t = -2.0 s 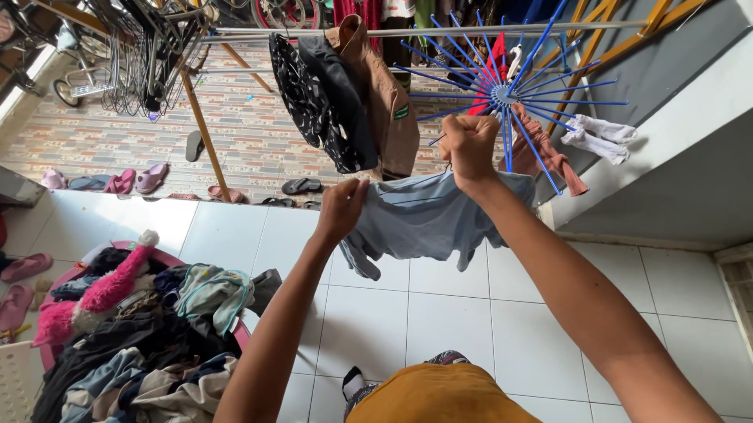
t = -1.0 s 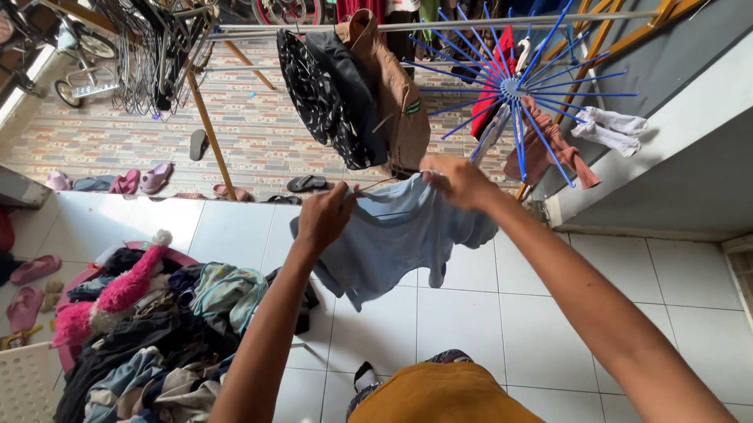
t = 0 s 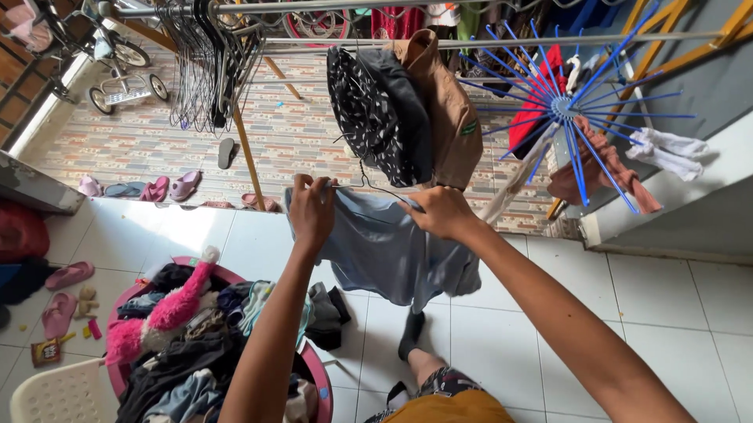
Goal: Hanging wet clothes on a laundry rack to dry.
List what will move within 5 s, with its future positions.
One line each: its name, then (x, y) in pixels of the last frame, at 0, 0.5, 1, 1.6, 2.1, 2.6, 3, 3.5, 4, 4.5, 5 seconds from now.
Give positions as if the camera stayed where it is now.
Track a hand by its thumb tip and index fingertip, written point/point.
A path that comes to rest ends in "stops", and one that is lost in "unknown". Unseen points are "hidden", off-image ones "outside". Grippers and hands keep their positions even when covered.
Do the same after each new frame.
light blue shirt on wire hanger: (379, 244) (372, 215) (361, 167) (372, 166) (373, 160) (355, 154) stops
dark gray garment: (182, 362) (182, 362) (182, 362) (182, 362) (182, 362) (182, 362) (182, 362) (182, 362) (182, 362) (182, 362) (151, 393)
blue and beige striped garment: (194, 397) (194, 397) (194, 397) (194, 397) (194, 397) (194, 397) (194, 397) (194, 397) (194, 397) outside outside
left hand: (333, 181)/(328, 182) (321, 124)/(315, 123) (309, 79)/(306, 76) (328, 53)/(328, 48) (329, 73)/(323, 57) (299, 109)/(288, 97) (262, 179)/(246, 172) (198, 360)/(176, 364) outside (217, 388)/(199, 392) (217, 363)/(171, 384)
right hand: (401, 206)/(409, 203) (377, 154)/(385, 155) (358, 96)/(365, 98) (358, 86)/(368, 93) (360, 86)/(372, 82) (342, 94)/(347, 84) (305, 143)/(302, 130) (263, 259)/(251, 247) (259, 324)/(246, 315) (242, 347)/(206, 342) (213, 349)/(220, 355)

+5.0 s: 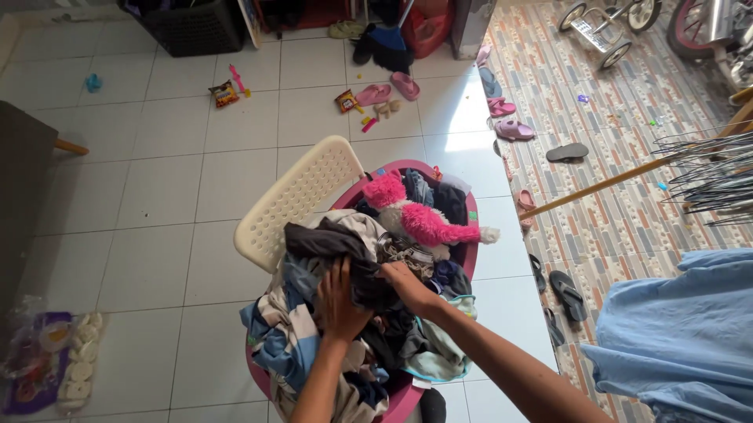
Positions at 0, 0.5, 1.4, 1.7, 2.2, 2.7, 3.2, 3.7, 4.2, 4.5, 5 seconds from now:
dusty pink underwear: hidden hidden hidden hidden (371, 318) (371, 318) (372, 319) (372, 300) (346, 289) (325, 301) (315, 311)
small black garment: hidden (390, 309) (368, 267) (354, 259) (327, 282) (337, 281) (384, 241) stops
dark gray garment: (339, 249) (305, 249) stops
blue and beige striped garment: (294, 315) (289, 332) (260, 355) stops
left hand: (376, 294)/(348, 258) (362, 298)/(326, 267) (351, 284)/(347, 270) (332, 273)/(345, 262) (275, 288)/(276, 286) (280, 304)/(257, 295) (350, 339)/(332, 304) (334, 325)/(318, 306) (293, 279)/(304, 278) (279, 290)/(286, 280) (304, 305)/(307, 288)
right hand: (384, 271)/(379, 274) (409, 314)/(410, 291) (389, 267)/(389, 257) (385, 310)/(392, 271) (368, 278)/(370, 279) (377, 243)/(382, 249) (377, 301)/(382, 291) (383, 266)/(380, 276) (391, 254)/(403, 253) (365, 269)/(375, 252) (330, 281)/(327, 291)

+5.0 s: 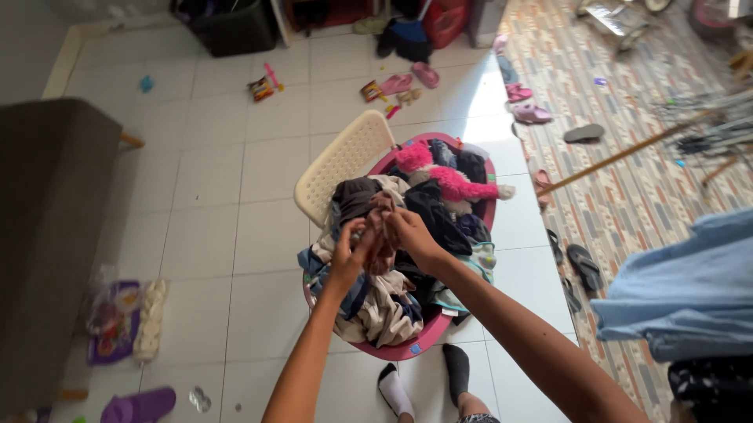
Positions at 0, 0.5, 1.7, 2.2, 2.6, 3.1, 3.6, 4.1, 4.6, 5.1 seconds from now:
dusty pink underwear: (380, 233) (453, 257) outside outside outside outside outside outside outside outside
left hand: (369, 233)/(369, 223) (435, 264)/(432, 239) outside outside outside outside outside outside outside outside
right hand: (386, 217)/(384, 226) (461, 234)/(460, 227) outside outside outside outside outside outside outside outside

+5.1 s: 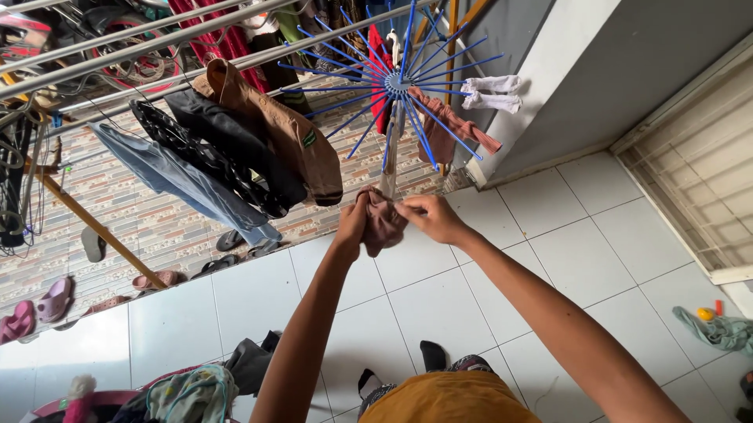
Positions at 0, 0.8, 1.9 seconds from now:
dusty pink underwear: (381, 221) (433, 221) (445, 210)
left hand: (364, 194)/(379, 201) (414, 216)/(412, 193) (436, 224)/(435, 212)
right hand: (400, 211)/(404, 212) (424, 184)/(422, 189) (455, 210)/(453, 185)

